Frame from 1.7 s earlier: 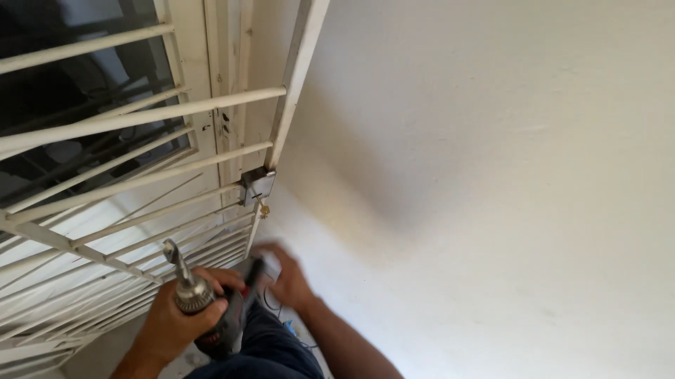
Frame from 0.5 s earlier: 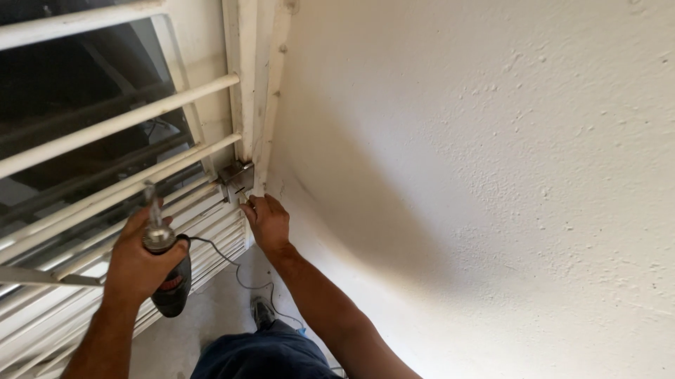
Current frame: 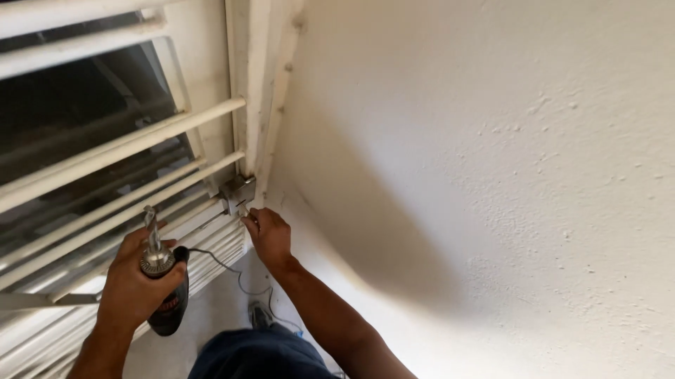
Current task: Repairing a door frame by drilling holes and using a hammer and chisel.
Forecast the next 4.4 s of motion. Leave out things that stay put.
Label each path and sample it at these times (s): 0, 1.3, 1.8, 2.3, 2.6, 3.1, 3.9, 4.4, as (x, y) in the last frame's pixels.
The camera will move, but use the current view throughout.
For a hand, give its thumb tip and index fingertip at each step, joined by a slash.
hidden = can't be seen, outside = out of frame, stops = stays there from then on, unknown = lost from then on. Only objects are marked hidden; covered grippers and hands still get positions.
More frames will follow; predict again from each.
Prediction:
black corded power drill: (166, 286) (162, 289) (178, 302) (172, 308) (168, 297) (173, 314) outside outside
white barred metal gate: (95, 240) (115, 236) (101, 259) (102, 261) (93, 258) (90, 270) (92, 322) (173, 343)
bunch of keys: (247, 214) (239, 211) (258, 225) (272, 233) (264, 225) (285, 254) stops
left hand: (183, 267)/(174, 237) (175, 269)/(166, 252) (202, 290)/(190, 283) (198, 292)/(180, 290) (194, 281)/(172, 271) (198, 303)/(181, 302) (246, 318)/(232, 297) (234, 340)/(233, 308)
right hand: (243, 219)/(251, 218) (241, 215)/(251, 223) (256, 227)/(262, 234) (261, 226)/(267, 237) (249, 216)/(259, 228) (286, 223)/(283, 210) outside/(283, 371) outside

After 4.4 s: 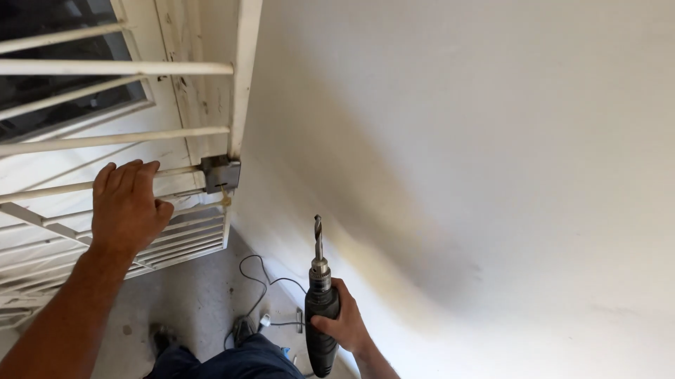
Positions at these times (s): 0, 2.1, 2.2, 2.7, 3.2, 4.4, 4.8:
black corded power drill: (322, 307) (237, 304) (229, 281) (196, 184) (198, 141) (209, 146) (210, 148)
white barred metal gate: (90, 189) (58, 328) stops
right hand: (311, 317)/(318, 285) (229, 320)/(228, 277) (218, 294)/(222, 254) (180, 182)/(207, 170) (182, 138)/(208, 132) (195, 143)/(215, 137) (198, 145)/(217, 137)

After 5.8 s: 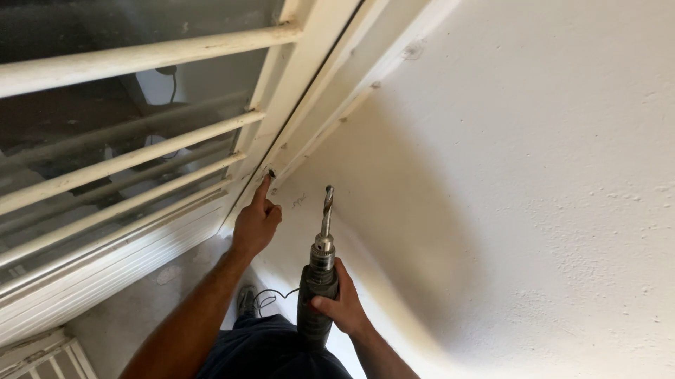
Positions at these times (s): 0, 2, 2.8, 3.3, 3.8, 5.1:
black corded power drill: (319, 291) (178, 274) (178, 244) (172, 234) (174, 229) (197, 241)
left hand: (275, 206)/(269, 183) (143, 310)/(148, 320) (123, 277)/(123, 304) unknown
right hand: (314, 299)/(315, 266) (209, 221)/(205, 230) (231, 195)/(200, 202) (220, 190)/(199, 197) (221, 184)/(201, 196) (242, 194)/(215, 206)

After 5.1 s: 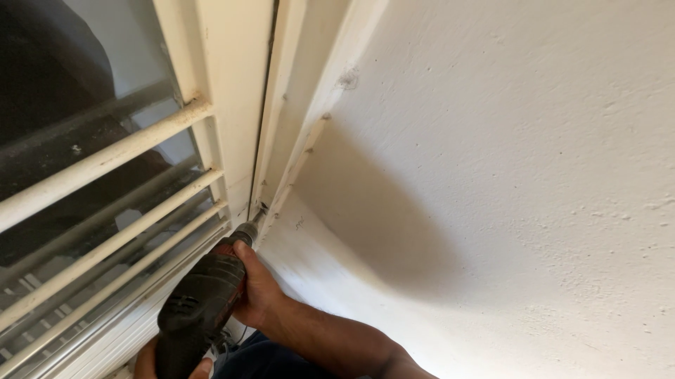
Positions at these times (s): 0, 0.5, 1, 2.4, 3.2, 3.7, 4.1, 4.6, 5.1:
black corded power drill: (206, 295) (213, 296) (188, 285) (214, 296) (196, 308) (193, 304) (182, 287) (196, 287) (206, 288)
right hand: (238, 241)/(216, 255) (243, 245)/(219, 258) (222, 231)/(206, 246) (247, 241)/(222, 259) (230, 251)/(205, 264) (228, 247)/(205, 261) (225, 227)/(206, 247) (236, 220)/(214, 240) (245, 225)/(214, 244)

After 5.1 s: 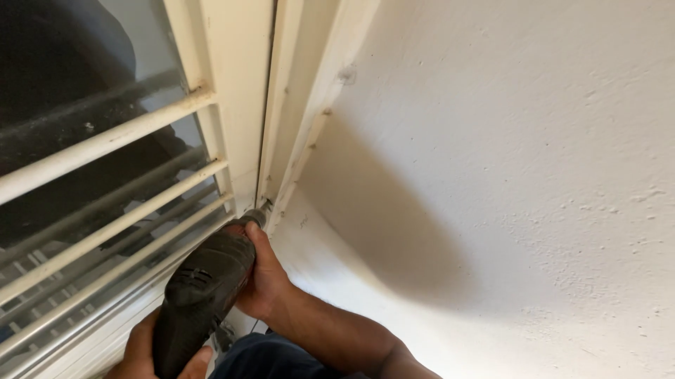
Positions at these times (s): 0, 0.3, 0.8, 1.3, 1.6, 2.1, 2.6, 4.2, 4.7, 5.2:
black corded power drill: (209, 280) (215, 280) (229, 290) (197, 273) (201, 270) (230, 290) (233, 294) (194, 295) (195, 295) (173, 297)
left hand: (203, 350)/(169, 307) (211, 356)/(177, 311) (234, 353)/(187, 311) (192, 337)/(169, 309) (195, 336)/(168, 300) (232, 369)/(186, 316) (234, 371)/(185, 322) (228, 373)/(207, 332) (205, 348)/(160, 333) unknown
right hand: (250, 222)/(220, 239) (256, 227)/(222, 243) (264, 231)/(231, 249) (242, 219)/(223, 236) (244, 217)/(228, 233) (262, 238)/(227, 253) (263, 240)/(225, 254) (192, 264)/(208, 263) (215, 249)/(213, 257) (197, 245)/(203, 252)

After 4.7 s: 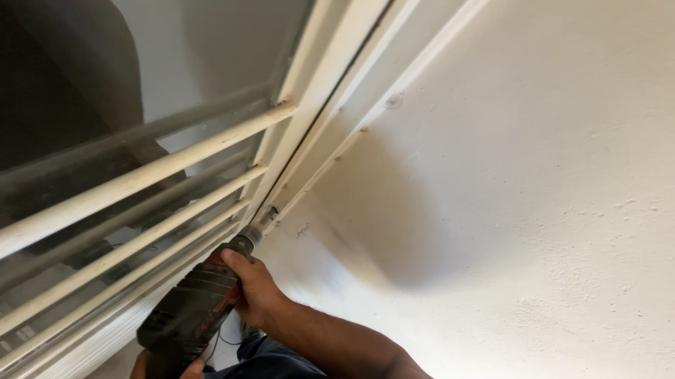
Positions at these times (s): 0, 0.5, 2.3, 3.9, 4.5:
black corded power drill: (196, 301) (179, 302) (254, 354) outside outside
right hand: (224, 252)/(218, 262) (209, 248)/(208, 257) (286, 361)/(255, 306) outside outside

